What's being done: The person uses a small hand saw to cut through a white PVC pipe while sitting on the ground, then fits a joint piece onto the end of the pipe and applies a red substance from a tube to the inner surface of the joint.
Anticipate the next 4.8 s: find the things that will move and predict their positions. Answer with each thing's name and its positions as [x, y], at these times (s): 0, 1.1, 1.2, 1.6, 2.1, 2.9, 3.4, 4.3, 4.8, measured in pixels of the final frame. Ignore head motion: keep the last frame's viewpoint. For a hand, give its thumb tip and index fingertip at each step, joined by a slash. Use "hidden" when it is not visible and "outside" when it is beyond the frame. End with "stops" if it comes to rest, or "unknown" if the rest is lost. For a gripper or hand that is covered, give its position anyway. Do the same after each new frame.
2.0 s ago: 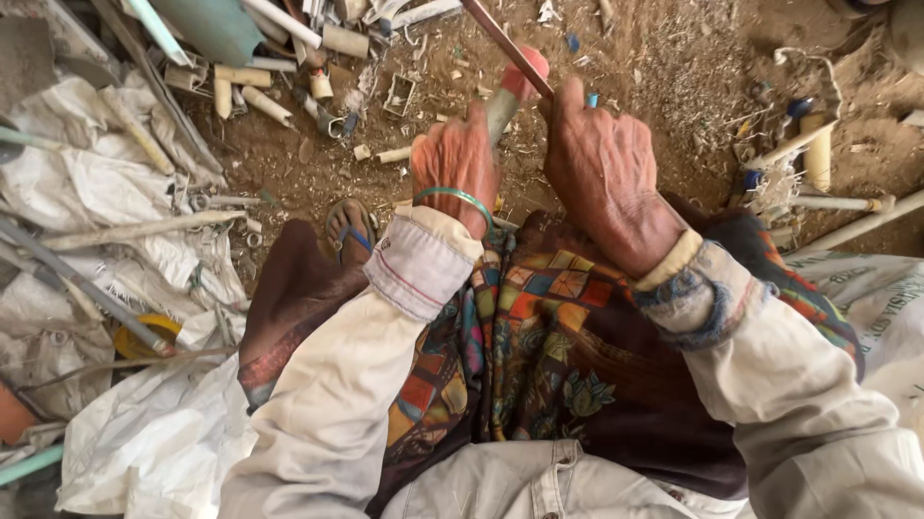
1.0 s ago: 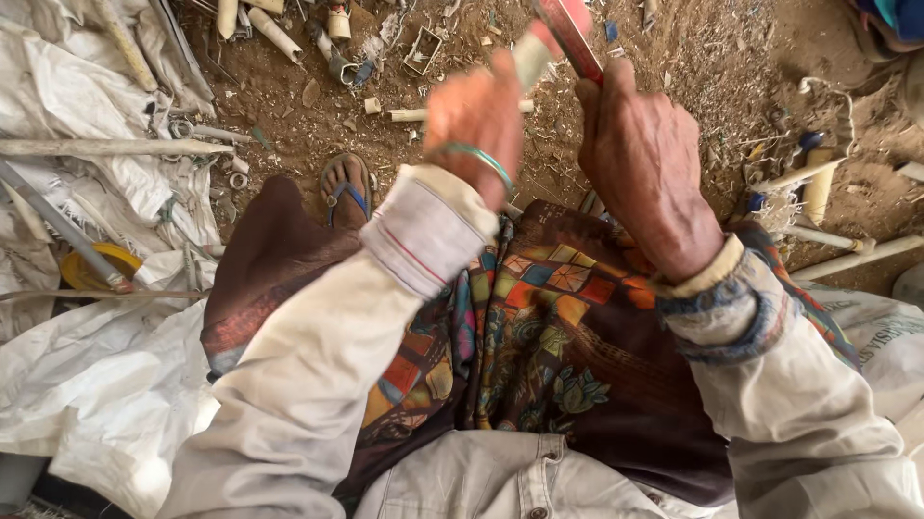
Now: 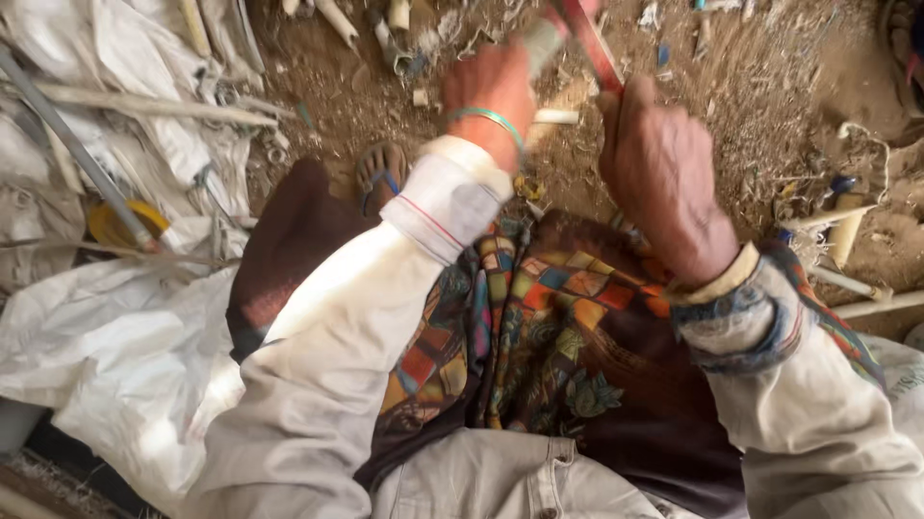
grey PVC pipe with white elbow and red-taped end: [517, 66] [519, 81] [525, 84] [534, 96] [545, 64] [616, 92] [613, 110] [594, 106] [604, 99]
small hand saw blade with red and blue handle: [609, 81] [599, 87] [607, 77] [600, 76] [689, 68] [677, 121] [675, 126] [651, 111] [656, 121]
left hand: [518, 85]/[516, 68] [526, 109]/[520, 85] [527, 116]/[524, 100] [532, 117]/[527, 101] [551, 77]/[536, 40] [624, 104]/[631, 23] [661, 121]/[639, 37] [618, 113]/[617, 68] [586, 75]/[637, 41]
right hand: [610, 81]/[630, 99] [603, 86]/[622, 105] [600, 93]/[620, 112] [597, 88]/[618, 104] [658, 47]/[646, 47] [724, 38]/[686, 49] [716, 50]/[686, 43] [634, 62]/[646, 46] [692, 37]/[658, 67]

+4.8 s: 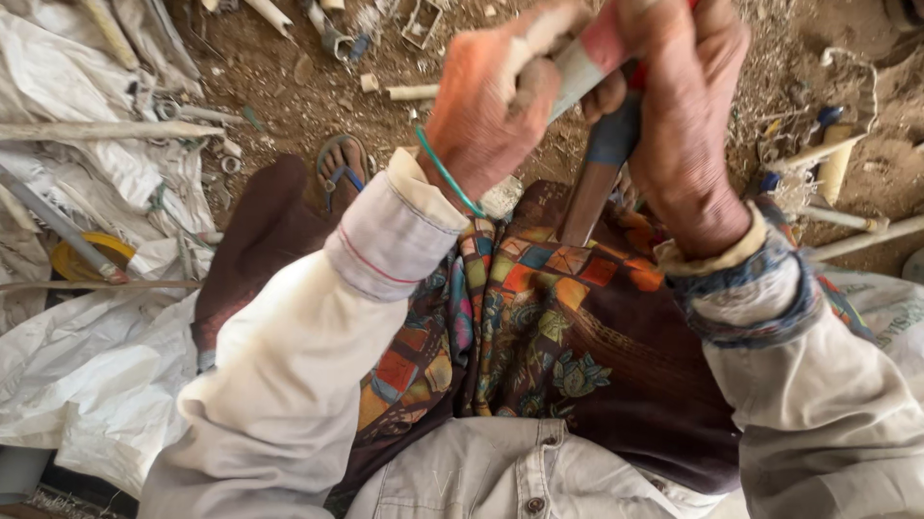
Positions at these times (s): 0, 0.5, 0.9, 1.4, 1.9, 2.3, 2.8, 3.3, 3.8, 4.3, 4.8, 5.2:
grey PVC pipe with white elbow and red-taped end: [566, 84] [561, 89] [564, 93] [566, 96] [563, 112] [559, 128] [579, 124] [584, 132] [579, 124] [583, 142] [591, 133] [604, 140]
small hand saw blade with red and blue handle: [624, 104] [632, 107] [630, 106] [622, 111] [635, 108] [634, 113] [659, 111] [660, 114] [661, 110] [659, 118] [665, 109] [681, 114]
left hand: [544, 58]/[595, 15] [597, 57]/[604, 38] [605, 58]/[600, 56] [582, 72]/[581, 61] [603, 55]/[615, 56] [591, 72]/[579, 94] [573, 78]/[596, 67] [607, 85]/[604, 91] [573, 81]/[605, 54] [590, 84]/[589, 85] [606, 89]/[609, 83] [616, 110]/[618, 89]
right hand: [653, 6]/[622, 42] [659, 14]/[630, 50] [635, 17]/[616, 54] [605, 31]/[604, 57] [645, 11]/[619, 53] [608, 26]/[597, 64] [655, 20]/[630, 62] [624, 37]/[611, 57] [653, 31]/[630, 80] [625, 43]/[609, 72] [656, 49]/[626, 66] [655, 46]/[634, 74]

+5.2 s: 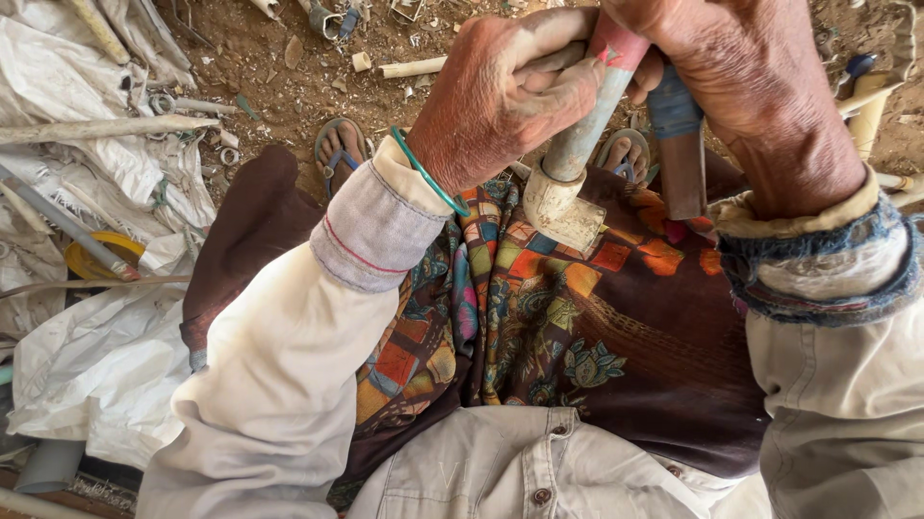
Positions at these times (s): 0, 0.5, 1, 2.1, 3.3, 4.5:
grey PVC pipe with white elbow and red-taped end: [589, 118] [596, 121] [606, 107] [587, 108] [593, 72] [579, 77]
small hand saw blade with red and blue handle: [670, 84] [675, 94] [676, 98] [645, 95] [641, 87] [649, 88]
left hand: [600, 83]/[603, 59] [600, 63]/[592, 49] [632, 53]/[631, 9] [606, 22]/[598, 7] [591, 46]/[591, 25] [562, 9]/outside
right hand: [634, 8]/[617, 41] [648, 2]/[631, 31] outside/[668, 42] outside/[623, 26] outside/[615, 33] outside

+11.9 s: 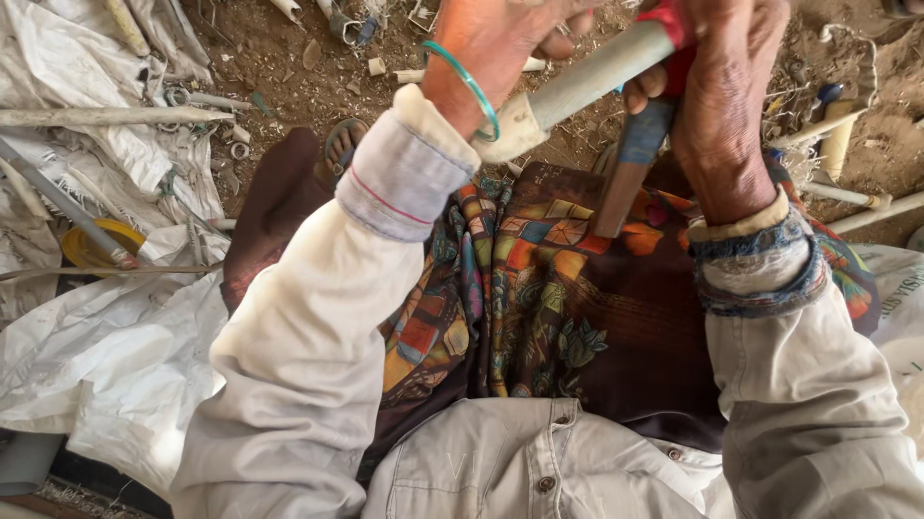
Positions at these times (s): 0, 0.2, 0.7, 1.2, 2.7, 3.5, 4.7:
grey PVC pipe with white elbow and red-taped end: [598, 75] [591, 83] [638, 81] [627, 99] [627, 115] [632, 129] [588, 74]
small hand saw blade with red and blue handle: [655, 107] [660, 107] [702, 109] [690, 113] [709, 62] [674, 37] [656, 23]
left hand: outside/[583, 5] outside/[582, 11] [565, 39]/[574, 33] unknown
right hand: outside/[667, 22] [707, 12]/[664, 43] [772, 3]/[729, 37] outside/[704, 40] [706, 2]/outside [734, 1]/[706, 1] [610, 18]/[577, 20]

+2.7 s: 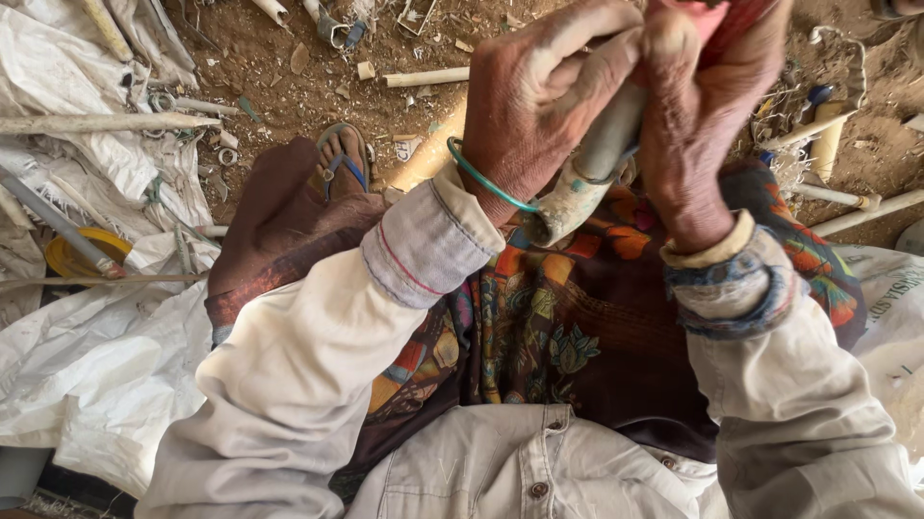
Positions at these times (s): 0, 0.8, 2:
grey PVC pipe with white elbow and red-taped end: [618, 121] [624, 132] [577, 80]
small hand saw blade with red and blue handle: [702, 66] [666, 39] [646, 27]
left hand: [640, 39]/[642, 2] [660, 45]/outside outside
right hand: [698, 5]/outside [727, 3]/[699, 1] [598, 24]/[566, 23]

